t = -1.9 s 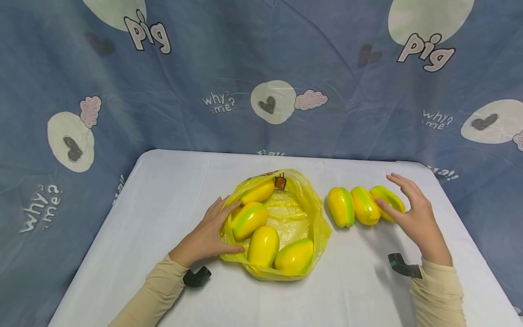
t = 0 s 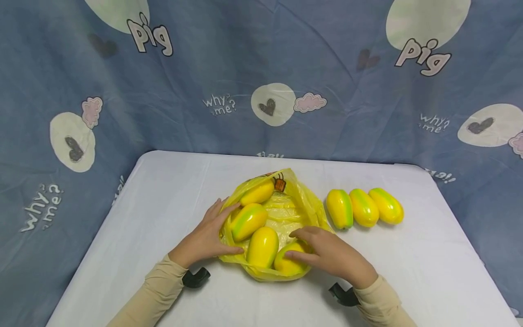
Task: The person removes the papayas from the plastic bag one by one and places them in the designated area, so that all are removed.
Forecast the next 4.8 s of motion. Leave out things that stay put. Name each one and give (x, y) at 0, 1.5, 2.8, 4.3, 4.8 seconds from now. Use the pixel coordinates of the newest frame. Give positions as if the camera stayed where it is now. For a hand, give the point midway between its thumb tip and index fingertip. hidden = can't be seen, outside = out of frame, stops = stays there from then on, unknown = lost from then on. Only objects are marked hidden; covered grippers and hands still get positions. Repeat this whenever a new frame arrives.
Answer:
yellow papaya with green stripe: (292, 258) (293, 250) (298, 226) (345, 189) (372, 184)
right hand: (280, 245) (278, 241) (287, 224) (342, 188) (367, 184)

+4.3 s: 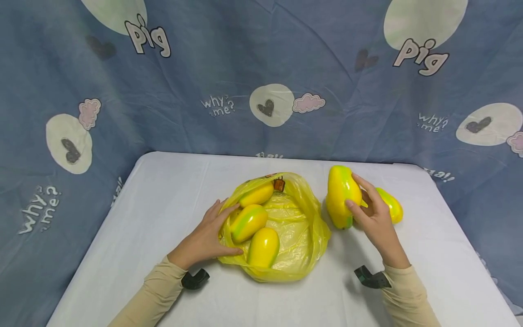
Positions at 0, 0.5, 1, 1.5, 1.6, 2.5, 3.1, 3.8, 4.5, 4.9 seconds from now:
yellow papaya with green stripe: (344, 189) (371, 183) (395, 182) (412, 191) (415, 193) (417, 206) (413, 206) stops
right hand: (341, 188) (365, 184) (389, 182) (404, 189) (407, 191) (411, 203) (407, 204) (407, 204) (416, 202) (416, 195)

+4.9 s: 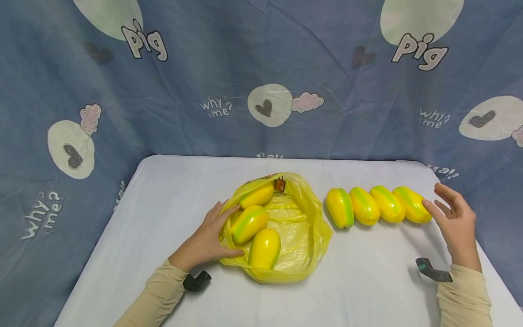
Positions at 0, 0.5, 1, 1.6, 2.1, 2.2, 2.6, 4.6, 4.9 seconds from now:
yellow papaya with green stripe: (265, 249) (265, 249) (265, 249) (265, 249) (265, 249) (265, 253) (268, 253) (283, 239) (285, 236)
right hand: (419, 192) (391, 190) (335, 200) (284, 223) (258, 249) (256, 253) (261, 250) (272, 241) (275, 236)

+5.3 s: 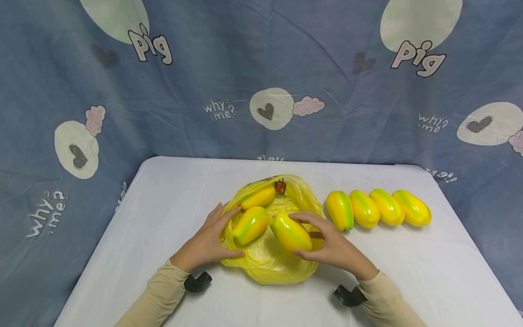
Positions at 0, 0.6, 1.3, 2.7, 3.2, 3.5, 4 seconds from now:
yellow papaya with green stripe: (292, 233) (312, 235) (340, 241) (360, 253) (359, 252) (359, 252) (351, 257)
right hand: (283, 233) (306, 232) (335, 235) (351, 241) (352, 240) (352, 241) (355, 238)

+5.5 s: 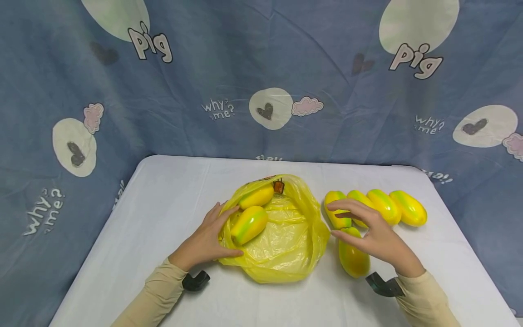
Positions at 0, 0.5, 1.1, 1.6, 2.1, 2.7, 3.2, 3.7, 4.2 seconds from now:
yellow papaya with green stripe: (249, 224) (249, 224) (249, 224) (249, 224) (249, 227) (251, 233) (260, 237) stops
right hand: (322, 221) (295, 218) (267, 217) (251, 217) (237, 223) (241, 229) (245, 235) (248, 237) (249, 239)

